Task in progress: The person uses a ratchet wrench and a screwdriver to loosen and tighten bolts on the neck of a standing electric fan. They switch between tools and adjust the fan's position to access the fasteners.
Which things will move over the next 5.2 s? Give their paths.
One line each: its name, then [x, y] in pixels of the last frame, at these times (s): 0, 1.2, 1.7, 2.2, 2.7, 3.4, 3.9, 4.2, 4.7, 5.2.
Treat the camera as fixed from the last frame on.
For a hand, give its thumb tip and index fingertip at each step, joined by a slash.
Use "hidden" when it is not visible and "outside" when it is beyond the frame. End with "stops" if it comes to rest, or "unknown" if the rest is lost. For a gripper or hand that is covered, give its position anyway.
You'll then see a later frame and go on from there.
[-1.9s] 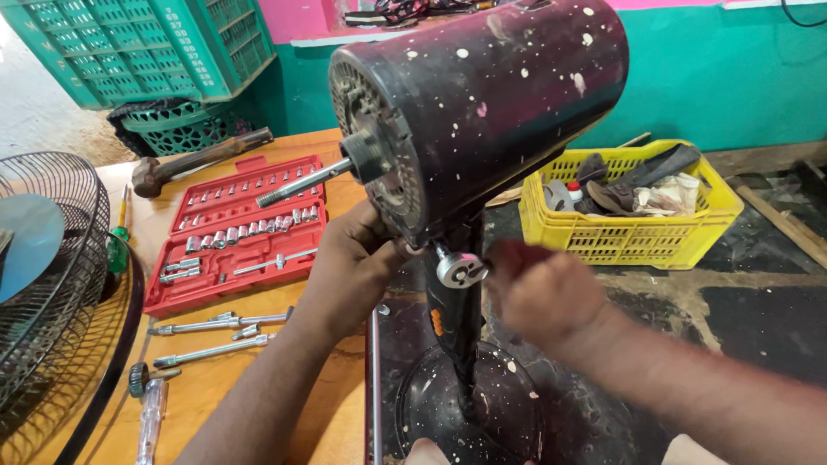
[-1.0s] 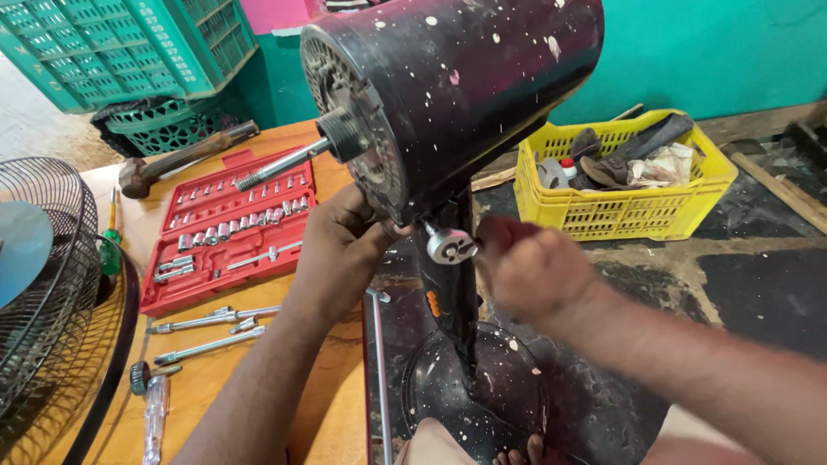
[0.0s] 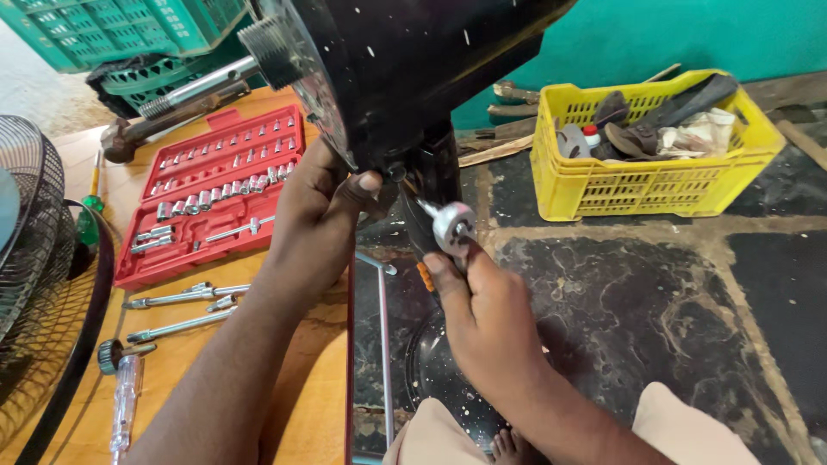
black paint-speckled pedestal fan: [407, 127] [423, 143] [430, 141] [411, 135] [418, 143] [397, 171] [395, 169] [386, 165] [388, 160] [398, 162]
chrome ratchet wrench: [459, 243] [483, 181] hidden hidden hidden [464, 210] [462, 216] [466, 216] stops
left hand: [378, 171]/[381, 141] [380, 186]/[366, 142] [397, 216]/[366, 202] [409, 211]/[370, 207] [365, 193]/[360, 172] [403, 239]/[354, 130] [395, 202]/[375, 151] [396, 194]/[337, 120] [402, 190]/[327, 125] [420, 191]/[323, 127]
right hand: [433, 260]/[438, 259] [385, 212]/[412, 174] [454, 187]/[416, 152] [425, 191]/[390, 151] [420, 210]/[409, 163] [382, 215]/[432, 182] [384, 222]/[424, 204] [388, 219]/[427, 205] [391, 211]/[434, 199] [397, 219]/[443, 203]

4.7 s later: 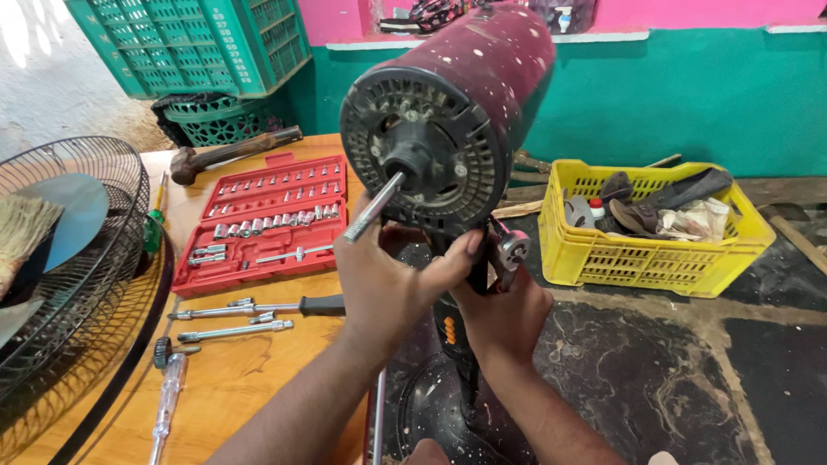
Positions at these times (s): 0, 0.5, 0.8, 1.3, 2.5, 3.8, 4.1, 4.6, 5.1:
black paint-speckled pedestal fan: [452, 220] [459, 222] [456, 220] [451, 206] [445, 195] [436, 217] [448, 213] [442, 199] [458, 199]
chrome ratchet wrench: [508, 265] [506, 267] [518, 278] [504, 268] [491, 275] [484, 267] [490, 271] [498, 278] [487, 272]
left hand: [467, 245]/[414, 191] [479, 247]/[414, 193] [446, 245]/[404, 176] [466, 213]/[404, 191] [437, 199]/[414, 188] [477, 221]/[399, 170] [458, 227]/[411, 174] [427, 217]/[398, 168] [423, 216]/[406, 157]
right hand: [445, 258]/[479, 253] [448, 266]/[485, 257] [455, 295]/[482, 254] [456, 292]/[479, 273] [455, 300]/[487, 275] [439, 297]/[462, 268] [444, 297]/[463, 271] [499, 279]/[477, 280] [473, 268]/[482, 265]

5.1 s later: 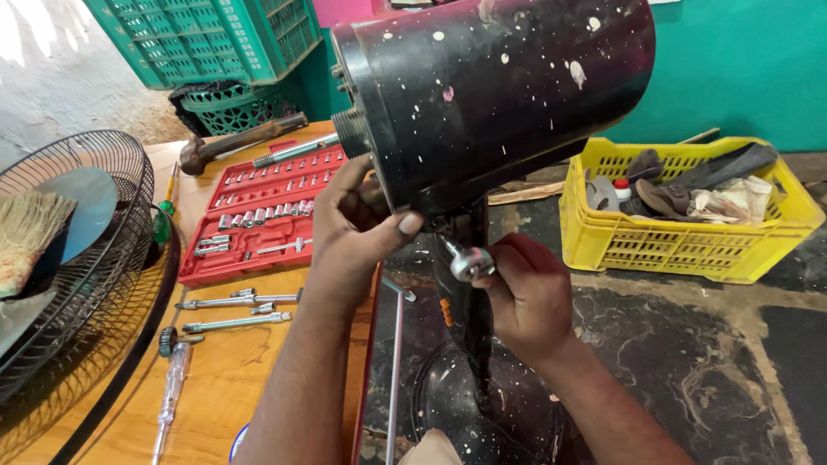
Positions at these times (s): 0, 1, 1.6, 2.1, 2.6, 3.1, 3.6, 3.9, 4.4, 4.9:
chrome ratchet wrench: [487, 269] [473, 265] [479, 243] [477, 243] [463, 274] [448, 271] [483, 250] [457, 269] [474, 257] [483, 250]
left hand: [417, 215]/[402, 152] [416, 216]/[399, 154] [419, 214]/[395, 156] [420, 215]/[390, 151] [424, 221]/[392, 157] [419, 222]/[387, 161] [424, 224]/[391, 170] [422, 223]/[386, 169] [419, 226]/[389, 164] [422, 225]/[392, 164]
right hand: [473, 265]/[483, 262] [469, 272]/[484, 254] [497, 243]/[491, 207] [471, 251]/[477, 224] [449, 273]/[454, 257] [436, 270]/[411, 289] [486, 259]/[504, 227] [436, 263]/[425, 277] [490, 252]/[505, 235] [510, 235]/[505, 204]

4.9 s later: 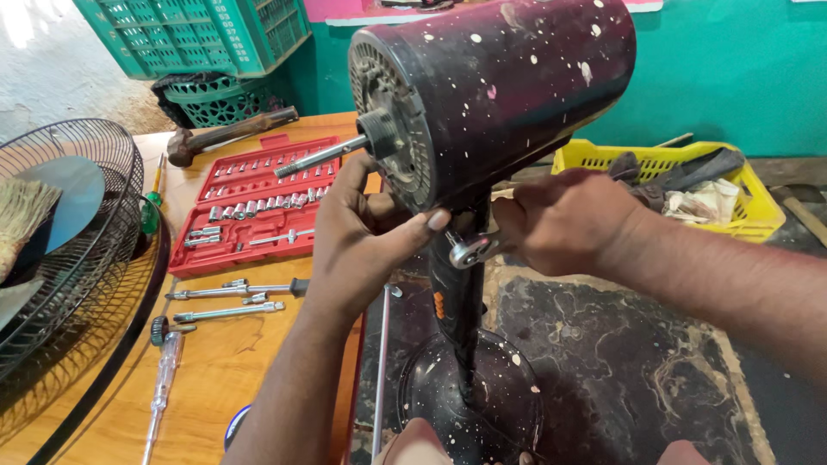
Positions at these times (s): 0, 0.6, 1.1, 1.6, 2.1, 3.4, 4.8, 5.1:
black paint-speckled pedestal fan: [460, 189] [464, 189] [468, 195] [468, 185] [473, 186] [483, 191] [472, 189] [480, 192]
chrome ratchet wrench: [487, 245] [466, 268] [471, 265] [475, 239] [478, 252] [479, 266] [470, 267] [498, 249]
left hand: [436, 218]/[407, 159] [436, 214]/[406, 162] [436, 214]/[411, 166] [422, 196]/[404, 178] [435, 203]/[414, 177] [452, 214]/[427, 161] [449, 216]/[427, 159] [451, 222]/[431, 167]
right hand: [512, 232]/[509, 202] [460, 271]/[468, 253] [471, 272]/[490, 277] [492, 252]/[511, 205] [475, 266]/[500, 241] [459, 259]/[457, 275] [458, 268]/[448, 300] [525, 265]/[547, 223]

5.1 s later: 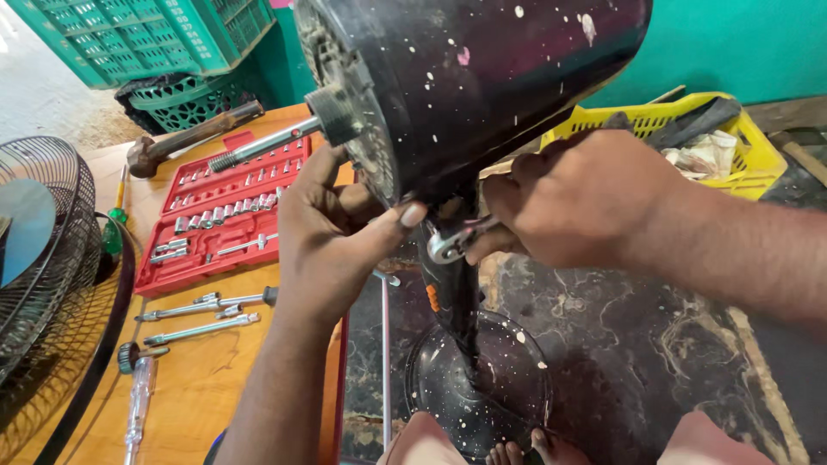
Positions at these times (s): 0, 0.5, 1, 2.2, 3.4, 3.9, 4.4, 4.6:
chrome ratchet wrench: [476, 232] [468, 244] [458, 255] [467, 243] [467, 237] [467, 235] [453, 243] [463, 242]
right hand: [505, 247]/[525, 198] [451, 263]/[500, 257] [437, 251]/[435, 285] [440, 251]/[457, 254] [476, 250]/[499, 201] [457, 255]/[502, 247] [445, 250]/[435, 278] [472, 269]/[512, 226]

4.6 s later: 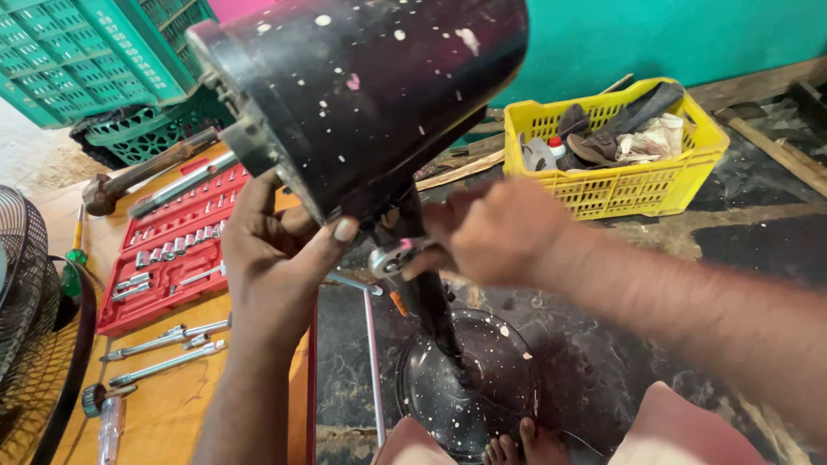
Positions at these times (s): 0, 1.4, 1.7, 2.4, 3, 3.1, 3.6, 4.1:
chrome ratchet wrench: [411, 251] [428, 244] [424, 240] [422, 234] [421, 233] [422, 235] [391, 264] [387, 255]
right hand: [421, 276]/[457, 230] [428, 260]/[468, 196] [432, 252]/[470, 198] [429, 247]/[447, 183] [416, 255]/[404, 192] [419, 256]/[426, 199] [384, 264]/[374, 288] [412, 259]/[340, 299]

